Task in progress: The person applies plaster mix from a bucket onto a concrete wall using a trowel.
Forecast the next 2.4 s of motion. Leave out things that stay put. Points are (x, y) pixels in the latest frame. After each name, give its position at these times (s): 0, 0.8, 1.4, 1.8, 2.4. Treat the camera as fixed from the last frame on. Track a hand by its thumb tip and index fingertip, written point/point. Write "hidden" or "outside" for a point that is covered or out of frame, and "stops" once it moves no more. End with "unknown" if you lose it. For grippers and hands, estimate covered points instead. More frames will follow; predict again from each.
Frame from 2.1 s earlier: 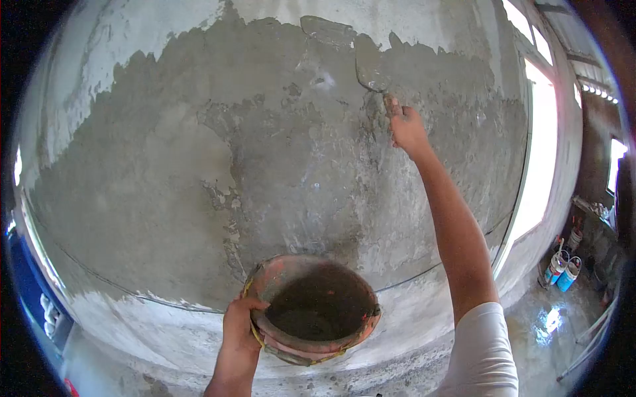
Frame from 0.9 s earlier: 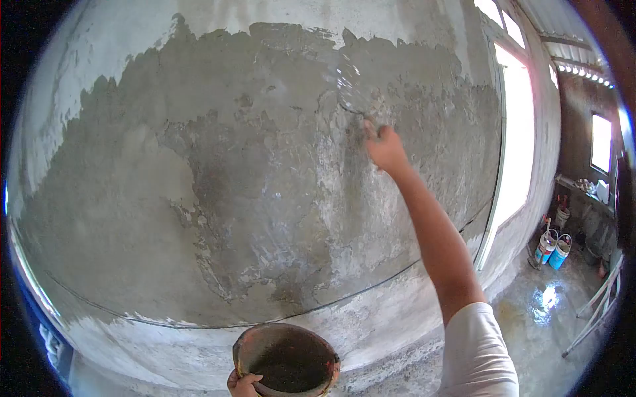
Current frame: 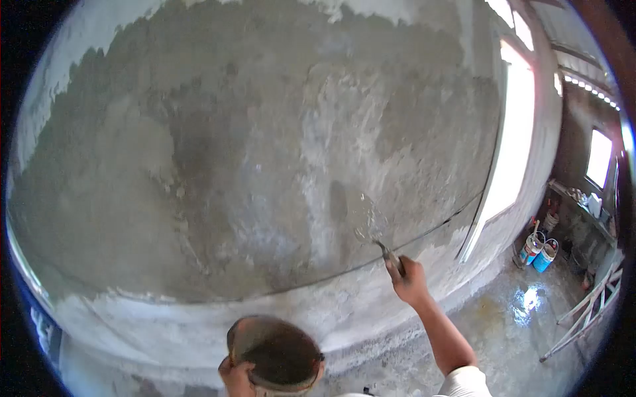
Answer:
plaster-coated orange bucket: (275, 355) (362, 339) (354, 335) (322, 319) (279, 341)
wooden-handled metal trowel: (373, 233) (372, 341) (369, 315) (367, 174) (348, 81)
left hand: (250, 365)/(244, 352) (342, 343)/(343, 325) (323, 342)/(321, 327) (285, 322)/(281, 307) (246, 349)/(241, 338)
right hand: (387, 265)/(398, 270) (395, 337)/(392, 332) (400, 322)/(399, 310) (395, 212)/(401, 199) (362, 101)/(361, 127)

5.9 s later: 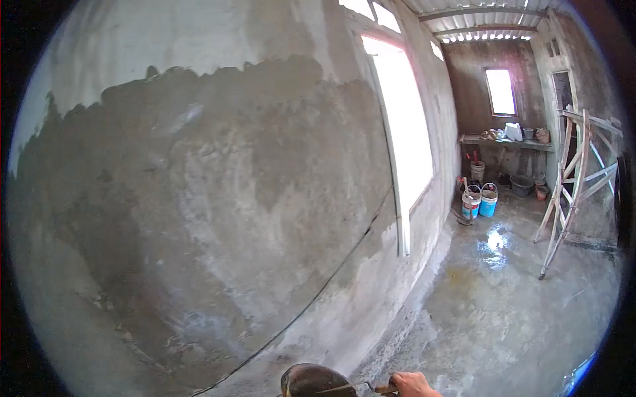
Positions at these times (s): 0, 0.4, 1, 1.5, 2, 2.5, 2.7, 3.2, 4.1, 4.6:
plaster-coated orange bucket: (316, 383) (393, 342) (395, 299) (395, 269) (402, 259) (404, 253) (402, 243) (390, 239) (383, 236) (381, 239)
wooden-handled metal trowel: (358, 388) (413, 354) (415, 306) (414, 273) (410, 274) (414, 252) (419, 238) (417, 226) (397, 134) (346, 80)
left hand: outside/(294, 396) (367, 357)/(364, 351) unknown
right hand: (386, 391)/(393, 385) (439, 359)/(443, 354) unknown

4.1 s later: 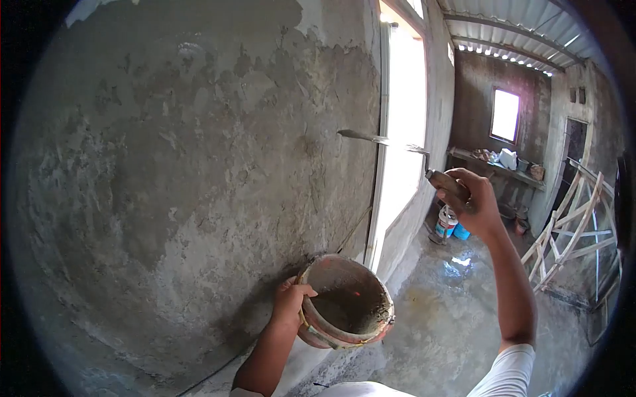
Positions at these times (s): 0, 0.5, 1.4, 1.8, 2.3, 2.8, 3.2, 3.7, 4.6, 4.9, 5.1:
plaster-coated orange bucket: (345, 302) (340, 307) (329, 321) (331, 323) (337, 327) (353, 331) (372, 344) (389, 338) (375, 317) (383, 313) (391, 312)
wooden-handled metal trowel: (409, 152) (342, 35) (331, 41) (335, 90) (335, 119) (324, 164) (413, 330) (408, 343) (402, 323) (412, 306) (416, 304)
left hand: (312, 291)/(313, 279) (298, 297)/(297, 285) (291, 311)/(290, 299) (296, 313)/(295, 301) (305, 323)/(302, 309) (323, 334)/(321, 323) (351, 344)/(348, 336) (366, 344)/(365, 339) (357, 316)/(355, 316) (366, 314)/(363, 313) (374, 312)/(370, 312)
right hand: (443, 192)/(447, 184) (375, 63)/(356, 78) (343, 63)/(346, 86) (361, 113)/(359, 137) (353, 142)/(360, 159) (360, 198)/(368, 200) (431, 351)/(435, 346) (435, 359)/(436, 349) (430, 335)/(432, 325) (438, 309)/(437, 301) (443, 304)/(439, 299)

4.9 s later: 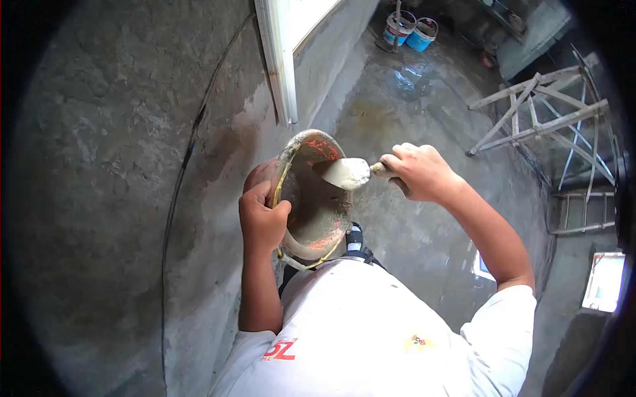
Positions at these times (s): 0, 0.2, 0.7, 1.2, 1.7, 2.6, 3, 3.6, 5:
plaster-coated orange bucket: (308, 198) (322, 193) (363, 185) (337, 193) (310, 206) (298, 218) (302, 218) (368, 204) (345, 192)
wooden-handled metal trowel: (357, 173) (363, 167) (376, 206) (409, 135) hidden hidden (366, 127) (382, 213) (421, 121)
left hand: (280, 205)/(274, 206) (293, 198)/(286, 200) (329, 187)/(326, 185) (300, 204)/(293, 194) (277, 212)/(269, 201) (265, 220)/(262, 212) (268, 221)/(263, 210) (336, 211)/(332, 211) (316, 205)/(312, 199)
right hand: (401, 181)/(398, 168) (407, 171)/(401, 161) (411, 198)/(411, 205) (455, 168)/(430, 173) unknown

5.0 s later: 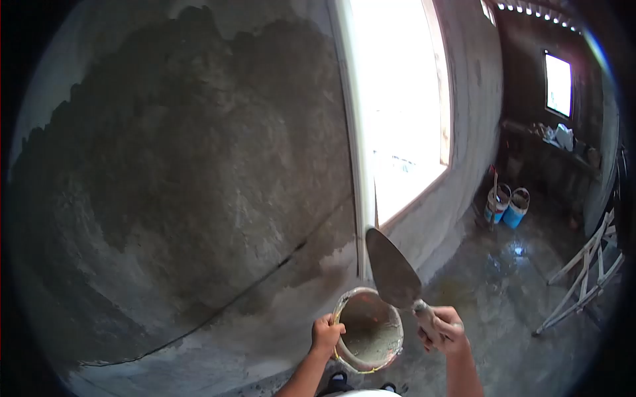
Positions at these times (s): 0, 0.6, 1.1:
plaster-coated orange bucket: (367, 331) (332, 321) (328, 322)
wooden-handled metal trowel: (404, 285) (206, 68) (210, 69)
left hand: (343, 329)/(342, 325) (309, 315)/(311, 309) (309, 312)/(311, 307)
right hand: (437, 321)/(414, 320) (235, 114)/(236, 84) (243, 122)/(247, 91)

